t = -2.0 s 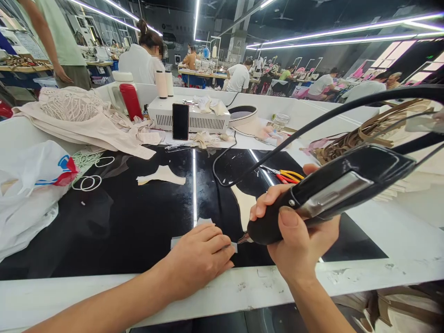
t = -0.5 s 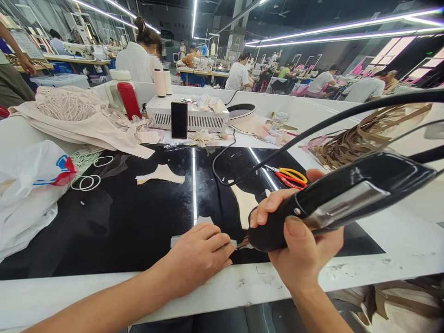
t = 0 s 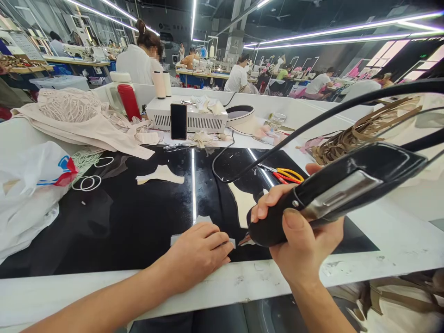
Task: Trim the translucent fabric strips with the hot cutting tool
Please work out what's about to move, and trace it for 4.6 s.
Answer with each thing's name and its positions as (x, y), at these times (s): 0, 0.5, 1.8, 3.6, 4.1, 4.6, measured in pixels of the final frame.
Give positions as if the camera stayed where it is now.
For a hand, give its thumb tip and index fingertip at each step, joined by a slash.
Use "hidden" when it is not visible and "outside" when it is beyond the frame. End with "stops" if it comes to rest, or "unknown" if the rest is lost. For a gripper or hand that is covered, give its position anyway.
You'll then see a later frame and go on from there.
black hot cutting tool: (334, 191) (315, 197) (267, 185) (226, 180) (215, 177) (205, 172)
translucent fabric piece: (203, 233) (202, 233) (204, 234) hidden hidden (182, 237)
left hand: (232, 256)/(233, 247) (231, 257)/(234, 248) (177, 249)/(180, 234) unknown
right hand: (281, 206)/(307, 175) (268, 207)/(290, 179) (220, 203)/(248, 162) (193, 206)/(217, 185) (181, 202)/(207, 183) (172, 196)/(197, 177)

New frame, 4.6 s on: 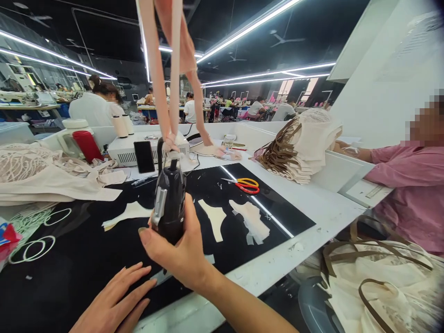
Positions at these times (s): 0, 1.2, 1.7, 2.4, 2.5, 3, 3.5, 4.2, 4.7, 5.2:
black hot cutting tool: (170, 203) (180, 204) (179, 205) (173, 204) (172, 204) (175, 206) (176, 212) (204, 190) stops
translucent fabric piece: (165, 275) (178, 272) (177, 273) (176, 273) (175, 273) (174, 273) (171, 277) (171, 277) (188, 262) (188, 261)
left hand: (147, 306)/(157, 280) (157, 294)/(161, 283) (156, 305)/(163, 287) (157, 303)/(165, 284) (157, 303)/(165, 284) (156, 304)/(163, 286) (145, 292)/(153, 286) (160, 270)/(170, 253) (171, 287)/(187, 249) (176, 298)/(188, 249)
right hand: (143, 232)/(164, 210) (146, 231)/(171, 209) (145, 235)/(168, 217) (142, 235)/(163, 219) (141, 235)/(161, 214) (143, 233)/(161, 202) (144, 238)/(165, 202) (179, 204)/(195, 181) (178, 203)/(194, 180) (178, 208)/(192, 182)

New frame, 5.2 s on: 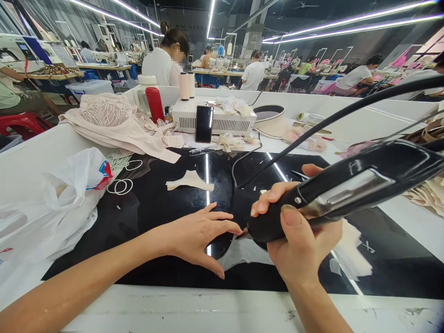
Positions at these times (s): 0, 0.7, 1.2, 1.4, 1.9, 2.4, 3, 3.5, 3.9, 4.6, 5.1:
black hot cutting tool: (348, 188) (342, 192) (352, 206) (349, 207) (350, 221) (348, 219) (323, 233) (348, 229) (371, 227) (347, 216) (400, 217)
translucent fabric piece: (245, 252) (245, 252) (245, 254) (244, 254) (237, 255) (236, 255) (229, 260) (236, 243) (240, 243) (233, 231) (225, 239)
left hand: (227, 280)/(244, 237) (230, 288)/(246, 234) (230, 287)/(245, 237) (230, 287)/(247, 237) (229, 288)/(248, 236) (229, 286)/(246, 235) (228, 290)/(248, 241) (222, 275)/(222, 259) (219, 257)/(215, 258) (210, 219)/(214, 217) (218, 226)/(224, 222)
right hand: (280, 201)/(307, 169) (275, 204)/(303, 173) (287, 218)/(312, 181) (282, 218)/(306, 182) (284, 237)/(304, 189) (276, 226)/(299, 188) (269, 238)/(288, 199) (295, 230)/(319, 199) (308, 225)/(339, 195) (290, 218)/(315, 211) (315, 221)/(344, 186)

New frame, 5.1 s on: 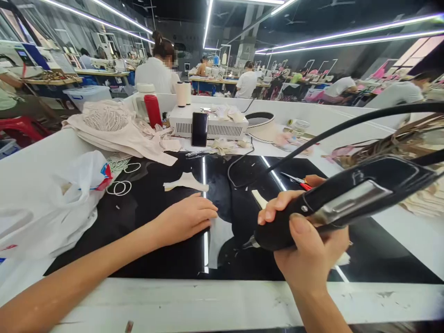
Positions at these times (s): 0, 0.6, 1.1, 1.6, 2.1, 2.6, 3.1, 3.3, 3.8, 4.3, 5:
black hot cutting tool: (345, 202) (313, 192) (313, 193) (304, 198) (305, 207) (305, 208) (301, 214) (313, 211) (340, 201) (308, 195) (315, 208)
translucent fabric piece: (219, 235) (219, 240) (219, 240) (218, 240) (217, 241) (218, 243) (218, 242) (224, 232) (230, 243) (230, 248) (227, 246)
left hand: (212, 223)/(218, 220) (218, 272)/(235, 237) (217, 274)/(235, 236) (215, 272)/(233, 239) (216, 273)/(236, 237) (217, 274)/(235, 240) (216, 277)/(234, 242) (218, 247)/(230, 226) (222, 246)/(225, 252) (220, 260)/(233, 249) (221, 264)/(237, 249)
right hand: (287, 209)/(310, 180) (262, 201)/(284, 176) (260, 200)/(283, 177) (258, 208)/(280, 180) (258, 217)/(277, 186) (258, 220)/(274, 189) (254, 227)/(270, 193) (267, 222)/(283, 190) (296, 207)/(316, 180) (262, 205)/(280, 176) (267, 220)/(285, 188)

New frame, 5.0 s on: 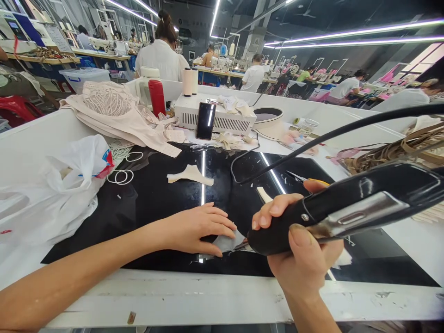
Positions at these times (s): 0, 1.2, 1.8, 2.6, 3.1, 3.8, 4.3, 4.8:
black hot cutting tool: (347, 208) (354, 206) (353, 215) (329, 218) (402, 211) (397, 209) (406, 216) (431, 217)
left hand: (224, 259)/(241, 244) (218, 267)/(241, 251) (217, 267)/(238, 251) (217, 271)/(238, 252) (222, 271)/(236, 252) (232, 272)/(248, 247) (230, 270)/(247, 247) (229, 267)/(247, 249)
right hand: (289, 218)/(308, 185) (293, 216)/(313, 182) (288, 222)/(307, 187) (272, 228)/(288, 188) (316, 211)/(343, 186) (309, 211)/(333, 186) (320, 210)/(349, 187) (342, 208)/(375, 190)

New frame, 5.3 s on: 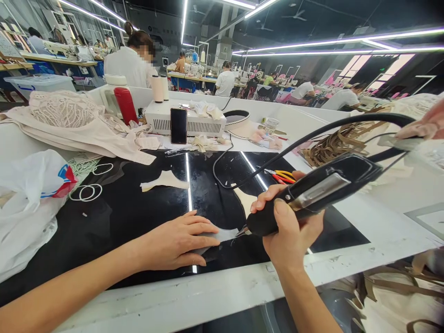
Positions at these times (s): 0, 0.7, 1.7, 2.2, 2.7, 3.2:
black hot cutting tool: (314, 192) (301, 173) (274, 163) stops
translucent fabric piece: (215, 238) (209, 239) (187, 205) (174, 181) (170, 181) (169, 181)
left hand: (207, 265)/(222, 249) (198, 228)/(200, 227) (184, 195)/(179, 197) (168, 176)/(166, 173) (162, 181)/(161, 184) (162, 181)/(162, 184)
right hand: (273, 195)/(294, 176) (263, 224)/(272, 216) (195, 195)/(195, 199) (180, 176)/(180, 181) (172, 181)/(175, 178) (172, 185)/(175, 179)

